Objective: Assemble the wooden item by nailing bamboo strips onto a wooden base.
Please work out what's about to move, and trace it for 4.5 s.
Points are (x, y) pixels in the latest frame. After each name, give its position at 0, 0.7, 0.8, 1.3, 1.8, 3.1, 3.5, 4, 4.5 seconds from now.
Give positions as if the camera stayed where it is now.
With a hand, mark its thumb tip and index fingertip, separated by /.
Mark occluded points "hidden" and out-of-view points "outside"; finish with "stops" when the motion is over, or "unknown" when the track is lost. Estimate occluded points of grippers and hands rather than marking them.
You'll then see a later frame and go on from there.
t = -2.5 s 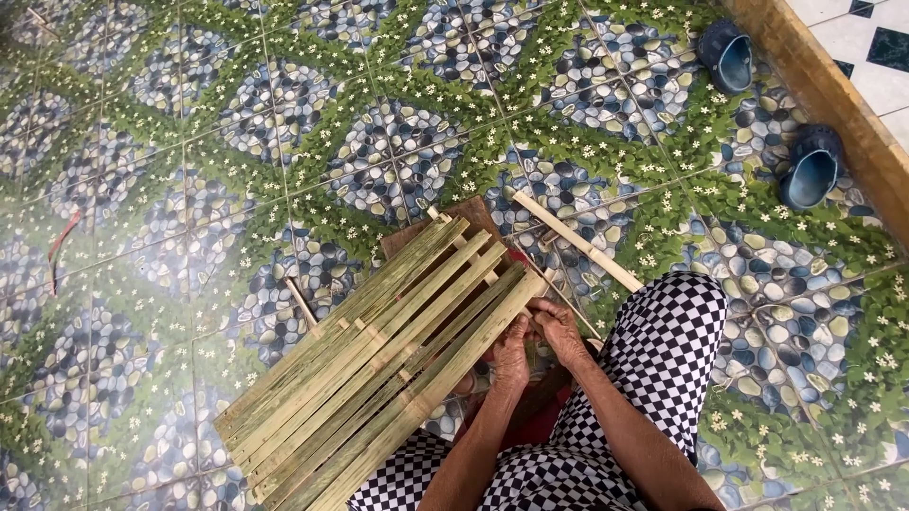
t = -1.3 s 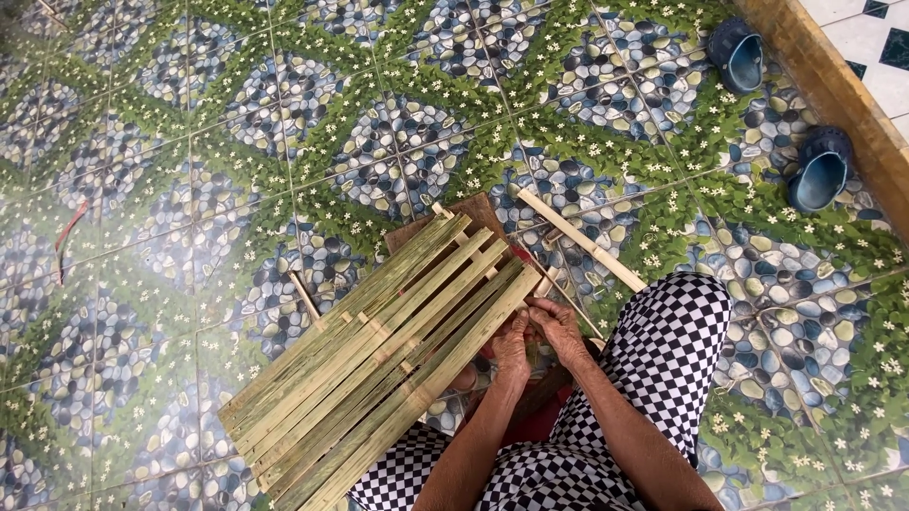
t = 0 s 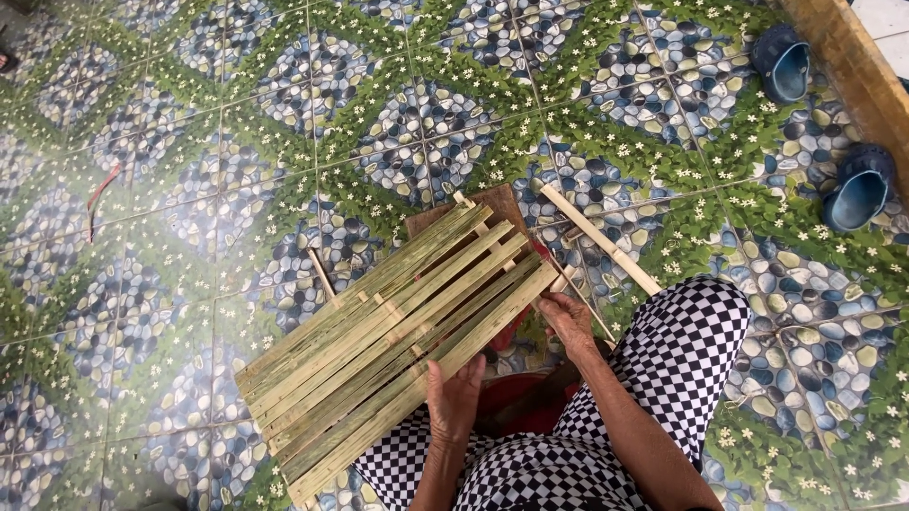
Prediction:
right hand: (541, 306)/(540, 296) (538, 303)/(539, 300) (538, 303)/(539, 301) (538, 306)/(539, 304) (538, 304)/(539, 302) (555, 316)/(559, 315) (537, 307)/(537, 306) (549, 359)/(548, 359) (544, 397)/(523, 380)

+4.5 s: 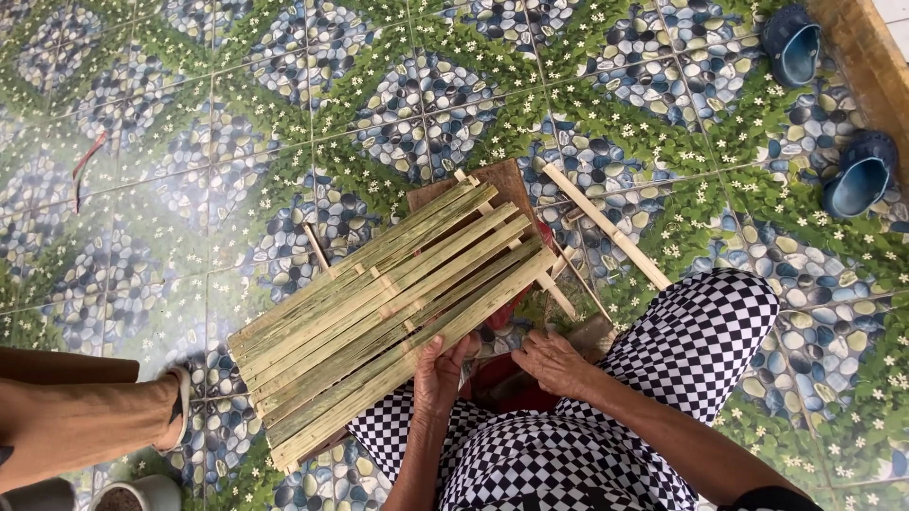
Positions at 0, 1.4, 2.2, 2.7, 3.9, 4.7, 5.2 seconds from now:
claw hammer with wooden handle: (547, 363) (586, 273) (579, 269) (582, 269) (592, 248) (541, 231) (549, 229)
left hand: (440, 338)/(446, 331) (442, 335)/(441, 333) (521, 334)/(530, 324) (518, 251)/(502, 217) (492, 247)/(493, 220) (485, 254)/(491, 224) (487, 255)/(496, 234)
right hand: (542, 376)/(522, 359) (559, 268)/(565, 269) (554, 271)/(560, 272) (557, 267)/(571, 265) (562, 258)/(571, 250) (525, 245)/(524, 233) (528, 240)/(528, 229)

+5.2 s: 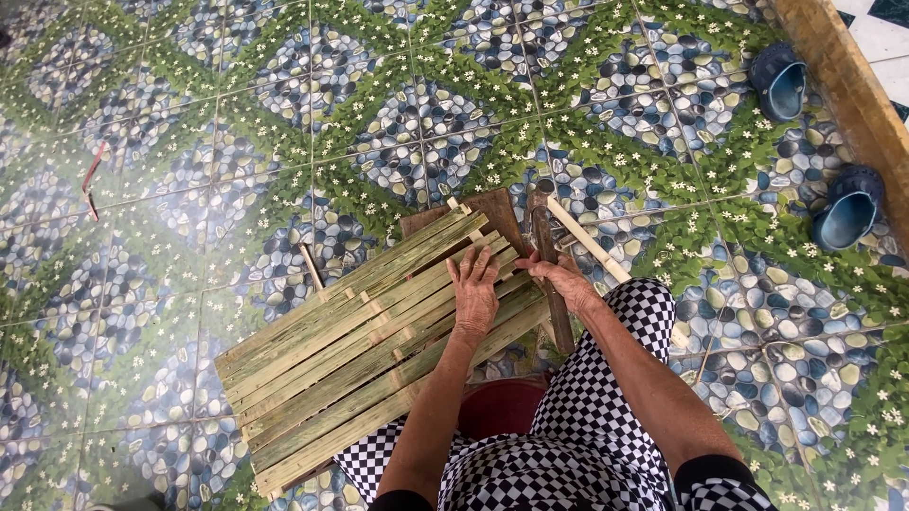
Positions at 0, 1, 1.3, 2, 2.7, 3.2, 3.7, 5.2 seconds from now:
claw hammer with wooden handle: (550, 261) (551, 264) (550, 263) (576, 288) (565, 281) (559, 280) (569, 290) (491, 206)
left hand: (488, 282)/(497, 262) (485, 275)/(494, 258) (486, 277)/(494, 261) (498, 281)/(498, 259) (506, 287)/(499, 257) (543, 319)/(495, 258) (532, 302)/(495, 258) (539, 308)/(495, 256)
right hand: (529, 270)/(529, 259) (527, 276)/(526, 262) (528, 276)/(526, 263) (548, 302)/(557, 287) (543, 295)/(550, 282) (542, 291)/(549, 277) (539, 293)/(557, 282) (490, 226)/(500, 209)

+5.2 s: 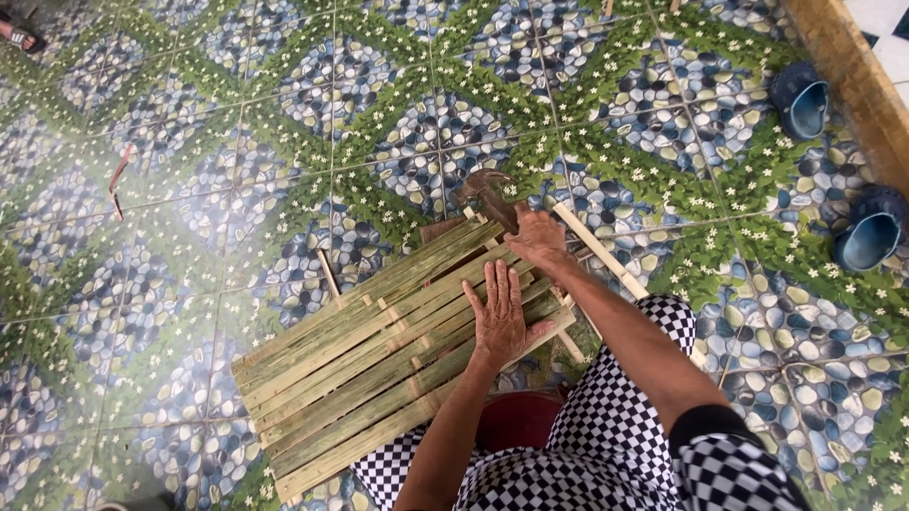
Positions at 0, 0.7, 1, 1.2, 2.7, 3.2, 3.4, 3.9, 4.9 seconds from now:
claw hammer with wooden handle: (508, 219) (498, 213) (500, 216) (506, 218) (552, 254) (597, 332) (593, 328) stops
left hand: (556, 324)/(513, 270) (558, 326)/(512, 269) (557, 326)/(512, 269) (557, 327)/(511, 270) (503, 271)/(465, 234) (492, 270)/(467, 238) (492, 272)/(467, 239) (499, 276)/(472, 241) (532, 323)/(497, 258)
right hand: (508, 239)/(518, 222) (496, 228)/(500, 206) (493, 229)/(499, 202) (497, 234)/(513, 218) (528, 253)/(549, 237) (567, 322)/(581, 317) (555, 321)/(570, 319) stops

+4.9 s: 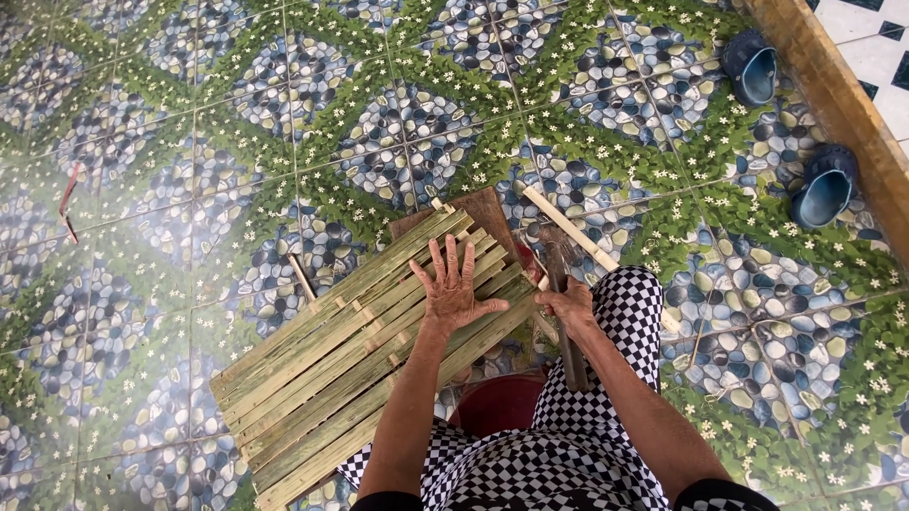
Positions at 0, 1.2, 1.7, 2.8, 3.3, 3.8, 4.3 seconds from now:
claw hammer with wooden handle: (562, 302) (556, 296) (553, 287) (548, 286) (562, 310) stops
left hand: (509, 304)/(469, 244) (526, 315)/(487, 264) (525, 321)/(487, 263) (521, 321)/(488, 264) (516, 321)/(487, 263) (506, 328)/(487, 262) (501, 319)/(488, 264)
right hand: (533, 297)/(545, 295) (530, 296)/(541, 292) (517, 278)/(548, 266) (516, 275)/(545, 263) (528, 302)/(555, 287) (537, 301)/(556, 289) (538, 297)/(549, 289)

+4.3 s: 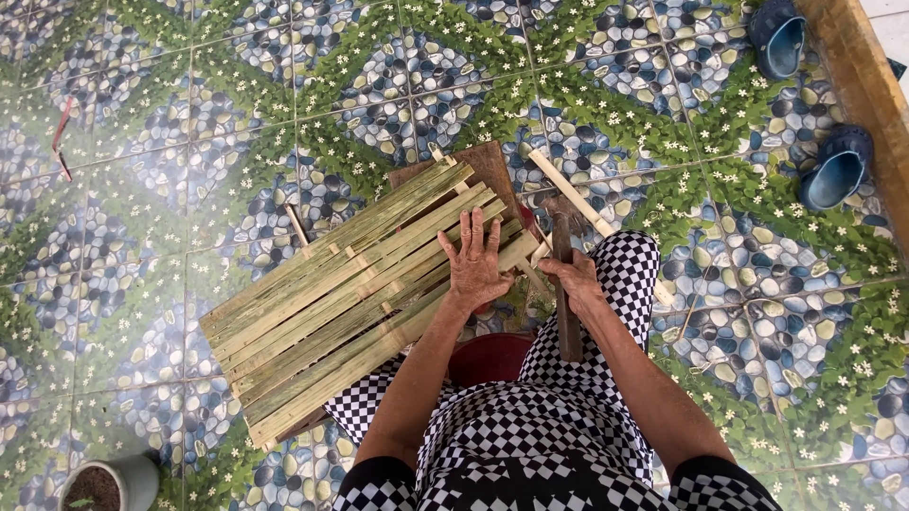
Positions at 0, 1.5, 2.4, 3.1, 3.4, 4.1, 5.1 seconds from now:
claw hammer with wooden handle: (565, 275) (548, 278) (545, 271) (545, 268) (546, 272) stops
left hand: (505, 277)/(496, 220) (499, 275)/(506, 261) (499, 275)/(504, 268) (501, 275)/(502, 254) (499, 278)/(502, 263) (510, 277)/(510, 265) (511, 277)/(514, 259)
right hand: (543, 259)/(555, 253) (534, 272)/(548, 266) (527, 269)/(548, 273) (527, 264)/(544, 259) stops

